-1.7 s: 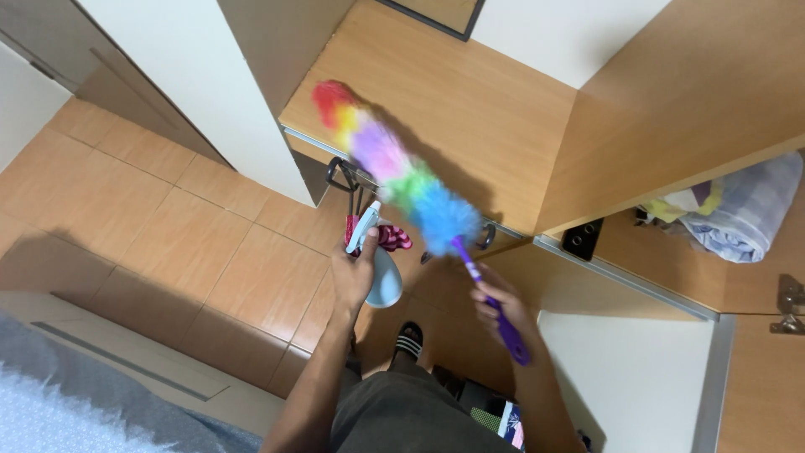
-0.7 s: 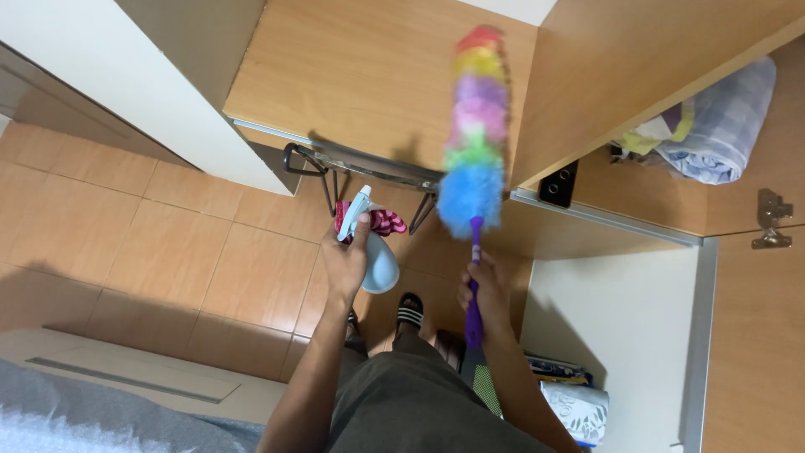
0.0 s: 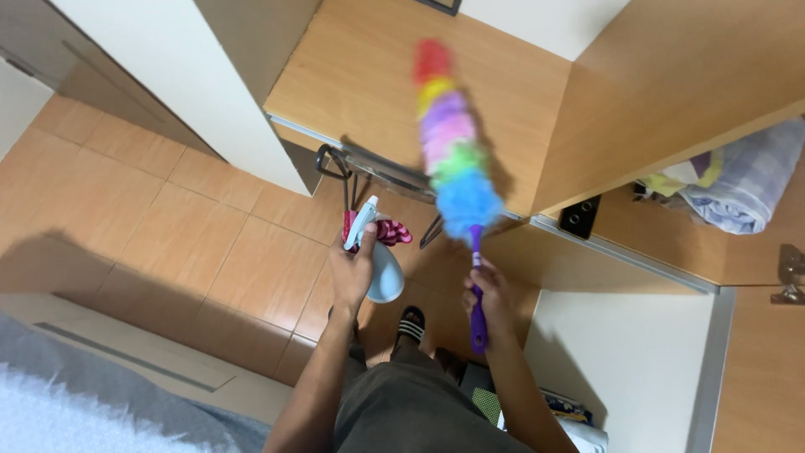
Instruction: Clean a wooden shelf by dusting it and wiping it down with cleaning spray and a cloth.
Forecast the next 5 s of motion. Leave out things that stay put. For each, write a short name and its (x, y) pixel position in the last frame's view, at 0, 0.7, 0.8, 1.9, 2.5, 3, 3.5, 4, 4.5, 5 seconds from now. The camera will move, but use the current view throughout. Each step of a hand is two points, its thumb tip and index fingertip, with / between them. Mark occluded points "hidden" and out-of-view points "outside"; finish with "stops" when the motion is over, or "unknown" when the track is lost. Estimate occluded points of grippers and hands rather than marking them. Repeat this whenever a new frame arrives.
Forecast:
rainbow feather duster with purple handle: (463, 186) (367, 147) (387, 156) (485, 171) (357, 125) (460, 163) (410, 175) (493, 157) (444, 181) (456, 142)
light blue spray bottle: (379, 263) (368, 249) (373, 250) (389, 255) (372, 251) (369, 247) (376, 247) (380, 245) stops
pink striped cloth: (387, 232) (376, 220) (381, 219) (400, 224) (380, 220) (381, 216) (391, 219) (393, 217) stops
left hand: (370, 226)/(372, 230) (358, 210)/(361, 212) (363, 211)/(366, 213) (388, 218)/(388, 220) (368, 211)/(367, 213) (368, 209)/(370, 212) (376, 210)/(377, 207) (380, 207)/(381, 210) stops
right hand: (473, 273)/(476, 256) (406, 220)/(398, 206) (433, 230)/(425, 218) (474, 241)/(475, 227) (394, 198)/(381, 181) (493, 241)/(486, 225) (464, 255)/(457, 239) (476, 217)/(477, 212) (492, 264)/(483, 249) (453, 206)/(452, 197)

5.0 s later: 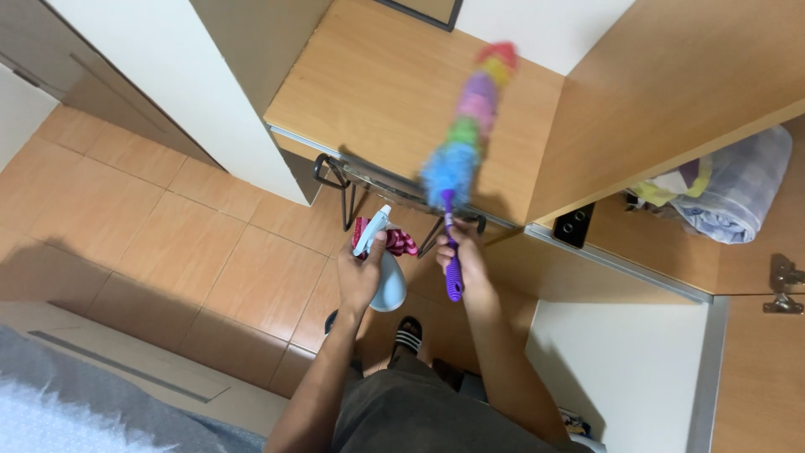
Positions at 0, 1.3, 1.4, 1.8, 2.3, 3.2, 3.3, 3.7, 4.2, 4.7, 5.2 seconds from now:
rainbow feather duster with purple handle: (454, 162) (399, 197) (422, 206) (481, 200) (524, 181) (522, 147) (506, 138) (419, 136) (204, 237) (45, 392) outside
light blue spray bottle: (384, 271) (369, 266) (369, 264) (367, 270) (364, 252) (420, 217) (414, 221) (366, 258) (228, 354) outside outside
pink striped cloth: (396, 240) (384, 237) (385, 236) (384, 244) (379, 225) (432, 190) (425, 194) (373, 227) (219, 320) outside outside
left hand: (383, 233)/(385, 235) (371, 227)/(373, 231) (371, 228)/(372, 223) (371, 234)/(376, 235) (365, 214)/(368, 216) (420, 180)/(417, 186) (413, 184)/(412, 186) (358, 222)/(361, 230) (198, 326)/(207, 321) outside outside
right hand: (452, 226)/(451, 217) (437, 279)/(432, 264) (453, 293)/(451, 277) (480, 275)/(476, 269) (505, 243)/(503, 238) (503, 226)/(490, 231) (494, 223)/(480, 230) (425, 232)/(409, 236) (266, 307)/(257, 318) (99, 437)/(108, 447) outside

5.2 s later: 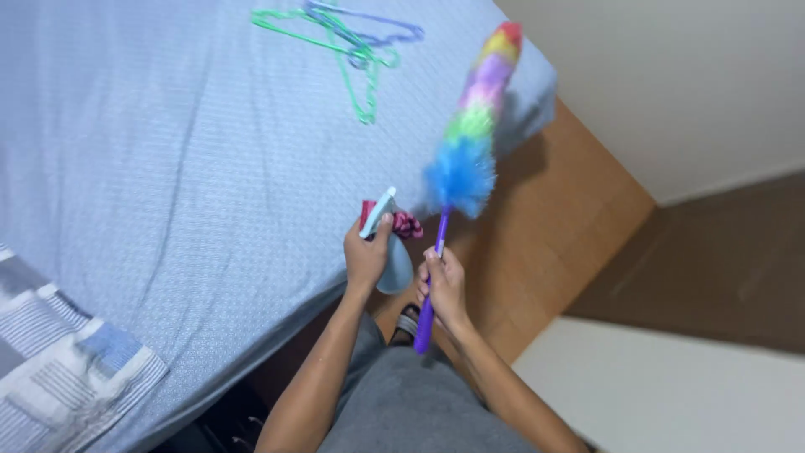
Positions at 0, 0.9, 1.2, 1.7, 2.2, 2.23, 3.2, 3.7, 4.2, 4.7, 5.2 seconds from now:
rainbow feather duster with purple handle: (464, 157) (233, 97) (207, 80) (357, 188) stops
light blue spray bottle: (390, 254) (229, 164) (212, 149) (207, 149) (295, 103) (304, 105) (530, 271) (572, 428) outside outside outside
pink striped cloth: (402, 224) (227, 140) (204, 127) (200, 126) (271, 82) (280, 82) (538, 245) (579, 360) (598, 424) outside outside
left hand: (388, 217)/(388, 224) (214, 137)/(216, 142) (193, 128)/(202, 135) (189, 123)/(197, 132) (283, 80)/(291, 87) (294, 80)/(302, 87) (541, 245)/(554, 250) (582, 346)/(584, 355) (614, 414)/(619, 424) outside outside
right hand: (429, 250)/(425, 259) (263, 153)/(261, 147) (243, 130)/(245, 123) (246, 138)/(243, 120) (296, 118)/(292, 80) (303, 119)/(303, 80) (557, 254)/(555, 254) (643, 445)/(632, 435) outside outside outside

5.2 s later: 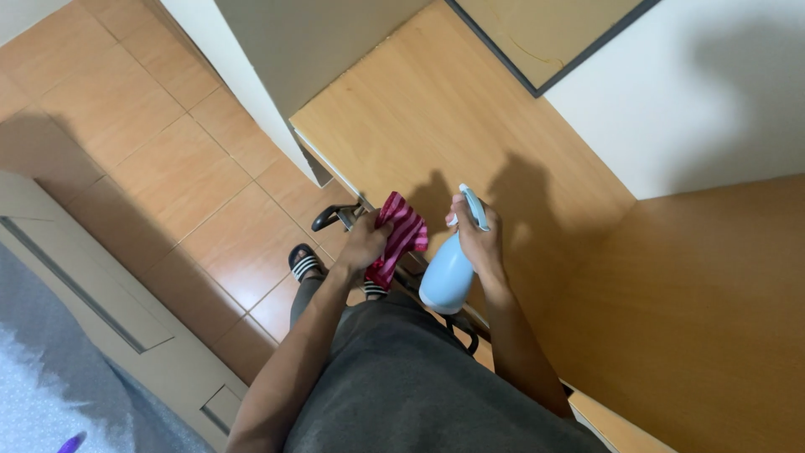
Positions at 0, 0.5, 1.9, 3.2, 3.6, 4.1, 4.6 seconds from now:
light blue spray bottle: (452, 262) (472, 261) (511, 305) (465, 282) (463, 259) (475, 263) (448, 248)
pink striped cloth: (399, 234) (423, 208) (470, 226) (376, 218) (374, 215) (396, 219) (435, 210)
left hand: (390, 221)/(398, 215) (413, 195)/(421, 190) (458, 214)/(462, 201) (362, 216)/(352, 196) (360, 214)/(340, 190) (386, 216)/(401, 201) (443, 276)/(453, 220)
right hand: (456, 198)/(451, 207) (489, 199)/(479, 213) (530, 245)/(519, 246) (462, 225)/(458, 232) (465, 220)/(461, 214) (494, 215)/(489, 212) (452, 211)/(459, 195)

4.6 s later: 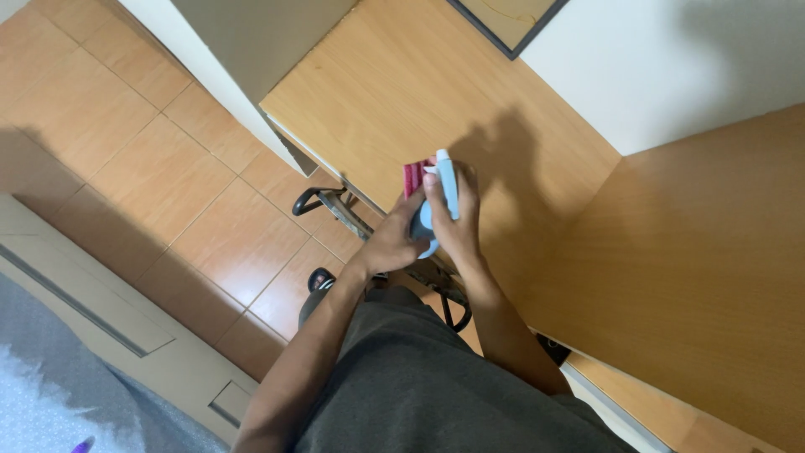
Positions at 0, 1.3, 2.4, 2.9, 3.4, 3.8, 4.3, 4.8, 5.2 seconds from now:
light blue spray bottle: (431, 216) (394, 157) (329, 180) (325, 181) (327, 181) (327, 185) stops
pink striped cloth: (415, 179) (447, 115) (385, 107) (355, 92) (384, 87) (394, 147) (370, 96) (348, 110) (358, 126)
left hand: (430, 246)/(435, 188) (388, 129)/(391, 124) (367, 178)/(344, 159) (360, 173)/(341, 172) (357, 179)/(336, 168) (359, 178)/(333, 172) (359, 178)/(337, 174) stops
right hand: (430, 176)/(436, 160) (442, 117)/(442, 107) (358, 123)/(354, 90) (329, 110)/(322, 76) (356, 109)/(350, 74) (373, 170)/(357, 136) (344, 113)/(344, 75) (325, 139)/(317, 105) (335, 156)/(325, 121)

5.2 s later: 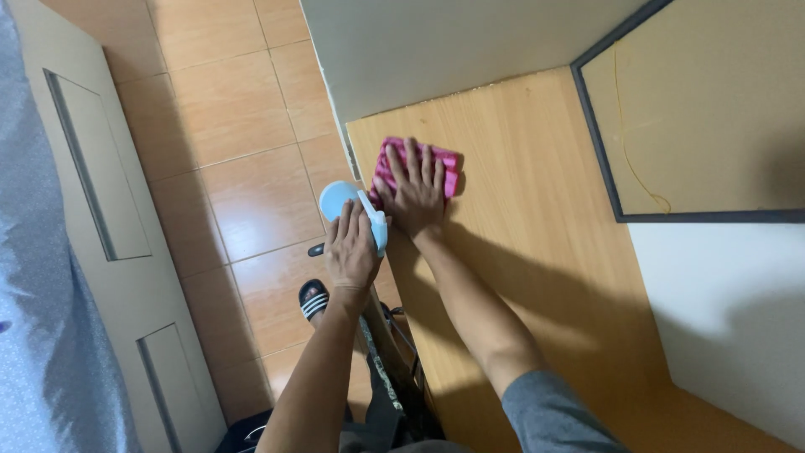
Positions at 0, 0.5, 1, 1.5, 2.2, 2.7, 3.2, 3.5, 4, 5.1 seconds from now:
light blue spray bottle: (348, 211) (347, 207) (343, 211) (417, 217) (429, 214) (431, 214) (431, 213) (428, 214) (436, 208) (453, 200)
pink striped cloth: (415, 172) (454, 197) (435, 196) (490, 185) (476, 174) (510, 134) (487, 135) (498, 134) (500, 136) (558, 129)
left hand: (385, 221)/(364, 205) (372, 227)/(362, 201) (375, 233)/(370, 196) (439, 201)/(438, 200) (445, 203)/(439, 204) (446, 208)/(449, 199) (449, 199)/(448, 198) (447, 197)/(443, 199) (454, 194)/(448, 198) (472, 182)/(464, 191)
right hand: (375, 183)/(389, 148) (415, 208)/(430, 171) (400, 204)/(406, 169) (450, 187)/(474, 157) (436, 178)/(452, 146) (477, 130)/(498, 101) (452, 131)/(472, 102) (465, 128)/(489, 100) (465, 136)/(484, 104) (530, 118)/(557, 96)

